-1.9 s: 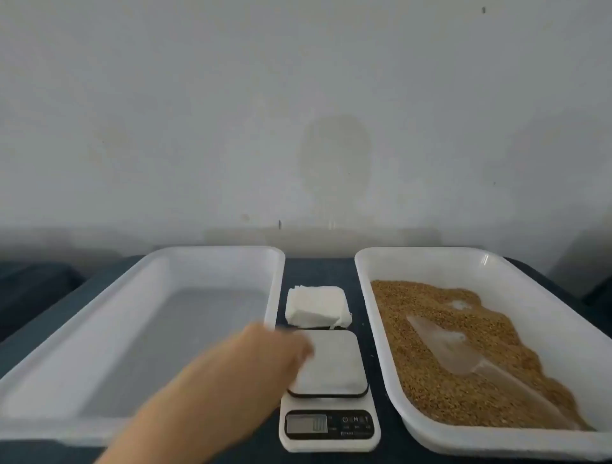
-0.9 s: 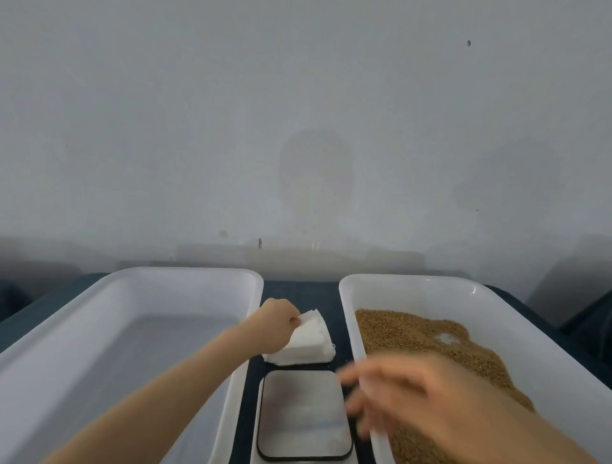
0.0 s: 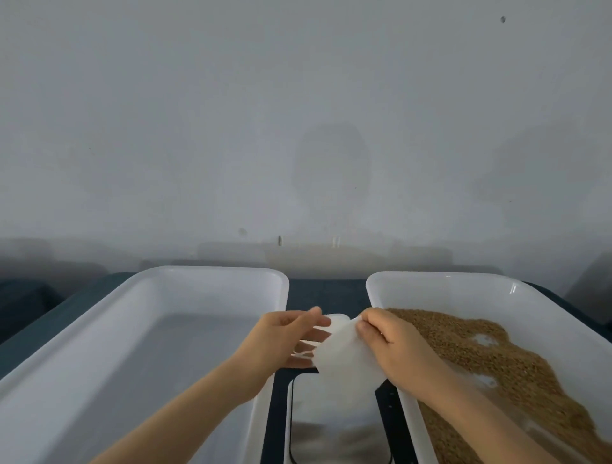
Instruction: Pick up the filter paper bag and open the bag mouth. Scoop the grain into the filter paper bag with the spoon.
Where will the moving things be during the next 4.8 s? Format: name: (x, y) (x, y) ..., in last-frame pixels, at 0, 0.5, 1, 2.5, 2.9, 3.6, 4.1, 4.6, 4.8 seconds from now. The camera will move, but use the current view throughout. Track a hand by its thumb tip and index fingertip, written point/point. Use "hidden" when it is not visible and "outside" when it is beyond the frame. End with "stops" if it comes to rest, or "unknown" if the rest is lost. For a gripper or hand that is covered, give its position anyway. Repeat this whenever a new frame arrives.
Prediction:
white filter paper bag: (346, 359) (353, 362) (335, 322) (364, 361) (360, 370) (347, 394) (343, 386) stops
clear plastic scoop: (502, 404) (502, 404) (502, 404) (502, 404) (502, 404) (503, 411) (504, 416) (524, 386) (548, 397)
left hand: (324, 313)/(335, 330) (341, 341)/(345, 346) (351, 330)/(348, 338) (345, 362)/(330, 342) (359, 371)/(332, 337) (381, 401)/(348, 358) (365, 394)/(339, 351) (368, 395)/(340, 355) (370, 397)/(341, 354)
right hand: (355, 320)/(361, 339) (353, 317)/(351, 317) (345, 319)/(338, 326) (369, 342)/(357, 344) (381, 356)/(382, 368) (351, 359)/(350, 368) (532, 438)/(535, 431) (560, 428)/(559, 393) (583, 430)/(567, 388)

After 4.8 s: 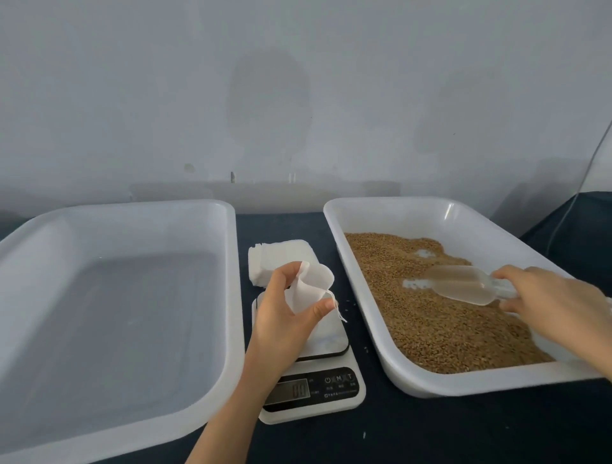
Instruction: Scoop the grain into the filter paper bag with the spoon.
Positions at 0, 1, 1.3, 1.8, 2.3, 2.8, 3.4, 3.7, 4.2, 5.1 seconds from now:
clear plastic scoop: (471, 286) (440, 289) (430, 283) (404, 245) (364, 245) (359, 250) (349, 237) (332, 237) (405, 210) (421, 293)
left hand: (331, 295)/(303, 262) (325, 294)/(295, 259) (325, 293)/(295, 258) (327, 293)/(298, 256) (330, 292)/(304, 259) (331, 291)/(305, 260) (336, 288)/(311, 263) (329, 286)/(305, 259) stops
right hand: (495, 304)/(486, 277) (457, 309)/(461, 302) (453, 306)/(458, 294) (431, 250)/(425, 228) (401, 239)/(390, 220) (385, 231)/(377, 216) (364, 210)/(354, 196) (370, 205)/(363, 199) (433, 238)/(453, 223) (431, 305)/(447, 299)

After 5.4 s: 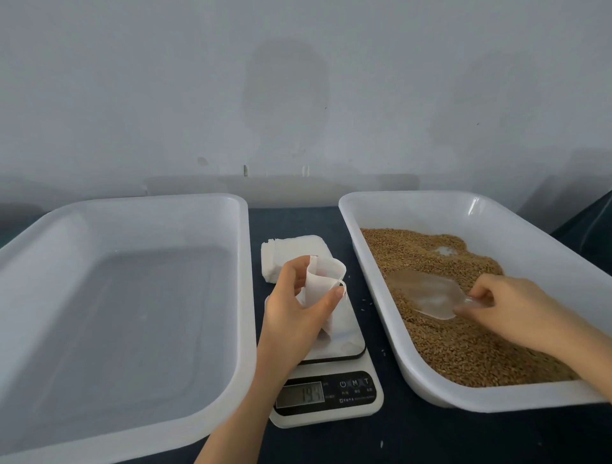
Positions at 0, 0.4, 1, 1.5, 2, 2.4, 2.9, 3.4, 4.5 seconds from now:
clear plastic scoop: (438, 296) (438, 295) (434, 288) (439, 257) (394, 233) (383, 241) (364, 233) (411, 201) (419, 288)
right hand: (449, 307)/(468, 309) (449, 309)/(466, 309) (451, 300)/(459, 306) (463, 284)/(462, 263) (424, 239)/(412, 210) (407, 236)/(397, 209) (400, 213)/(388, 194) (431, 224)/(449, 214) (428, 305)/(437, 296)

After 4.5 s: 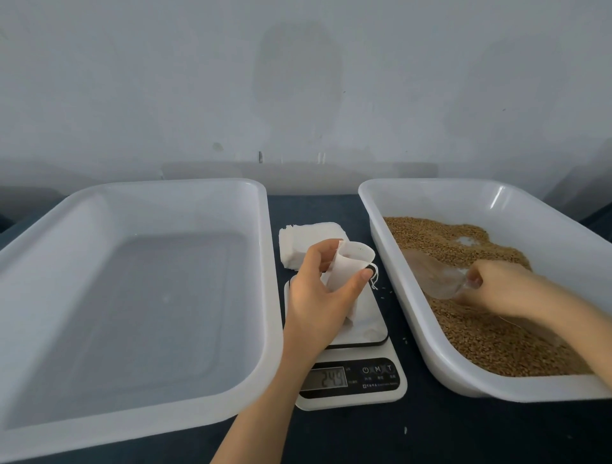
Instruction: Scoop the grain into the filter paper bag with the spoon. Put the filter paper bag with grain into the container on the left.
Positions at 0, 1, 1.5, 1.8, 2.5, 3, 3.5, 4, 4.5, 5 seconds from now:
white filter paper bag: (349, 270) (350, 287) (338, 268) (345, 271) (341, 278) stops
clear plastic scoop: (442, 277) hidden hidden hidden (490, 290) stops
left hand: (370, 269)/(342, 240) (338, 258)/(342, 244) (312, 253)/(318, 263) (315, 255)/(318, 262) (316, 263)/(322, 266) (316, 255)/(327, 276) (306, 253)/(321, 271) (306, 253)/(322, 271) (305, 253)/(321, 271) (307, 254)/(320, 266)
right hand: (452, 295)/(461, 286) (342, 265)/(343, 264) (343, 259)/(348, 245) (361, 246)/(354, 247) (347, 269)/(357, 271) (347, 261)/(349, 261) (357, 245)/(352, 247) stops

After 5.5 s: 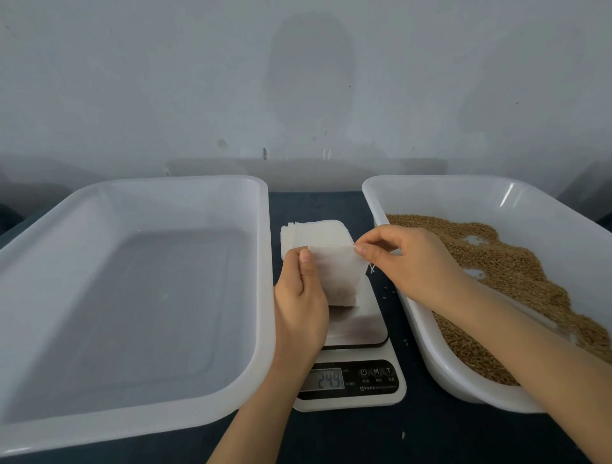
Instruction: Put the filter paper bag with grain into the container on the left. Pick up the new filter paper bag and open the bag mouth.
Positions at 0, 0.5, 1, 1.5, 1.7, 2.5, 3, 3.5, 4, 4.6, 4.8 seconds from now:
white filter paper bag: (338, 276) (338, 276) (354, 277) (249, 299) (2, 318) outside outside stops
white filter paper bag: hidden hidden hidden (315, 240) (315, 240) (315, 240) (315, 240) (337, 233) (328, 230) (359, 206) (390, 235)
left hand: (302, 251)/(319, 265) (305, 250)/(322, 264) (350, 267)/(335, 278) (242, 237)/(242, 250) (47, 250)/(49, 258) outside (221, 232)/(233, 231) (316, 246)/(313, 242) (303, 223)/(301, 221) (349, 199)/(357, 194) (387, 245)/(384, 251)
right hand: (353, 244)/(351, 248) (352, 248)/(351, 249) (352, 242)/(343, 245) (368, 234)/(344, 226) (371, 233)/(344, 226) (361, 243)/(341, 234) (361, 240)/(347, 243) (349, 253)/(338, 258) (352, 247)/(341, 252) (394, 186)/(356, 210) (398, 187)/(365, 212)

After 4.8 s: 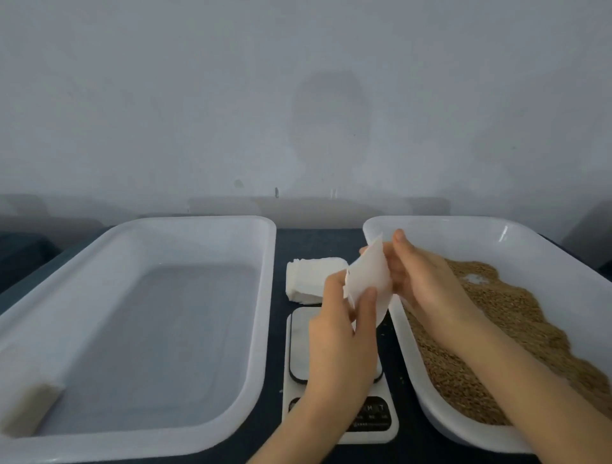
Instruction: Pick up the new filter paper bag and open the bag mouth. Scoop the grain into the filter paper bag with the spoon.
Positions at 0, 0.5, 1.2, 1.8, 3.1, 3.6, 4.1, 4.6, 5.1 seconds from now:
clear plastic scoop: (457, 323) (457, 323) (457, 323) (457, 323) hidden hidden hidden (448, 320) (441, 304)
white filter paper bag: (369, 281) (354, 304) (353, 293) (337, 302) (337, 283) (345, 308) stops
left hand: (372, 288)/(369, 293) (328, 298)/(352, 292) (345, 308)/(351, 310) (335, 303)/(343, 306) (303, 295)/(315, 302) (378, 324)/(332, 272) (368, 330)/(341, 276) (365, 327)/(339, 275) (363, 326)/(335, 275)
right hand: (382, 236)/(356, 256) (354, 265)/(346, 276) (345, 273)/(342, 255) (338, 293)/(341, 282) (352, 275)/(346, 269) (351, 300)/(343, 305) (349, 284)/(342, 289) (462, 314)/(486, 337) (445, 320)/(477, 338)

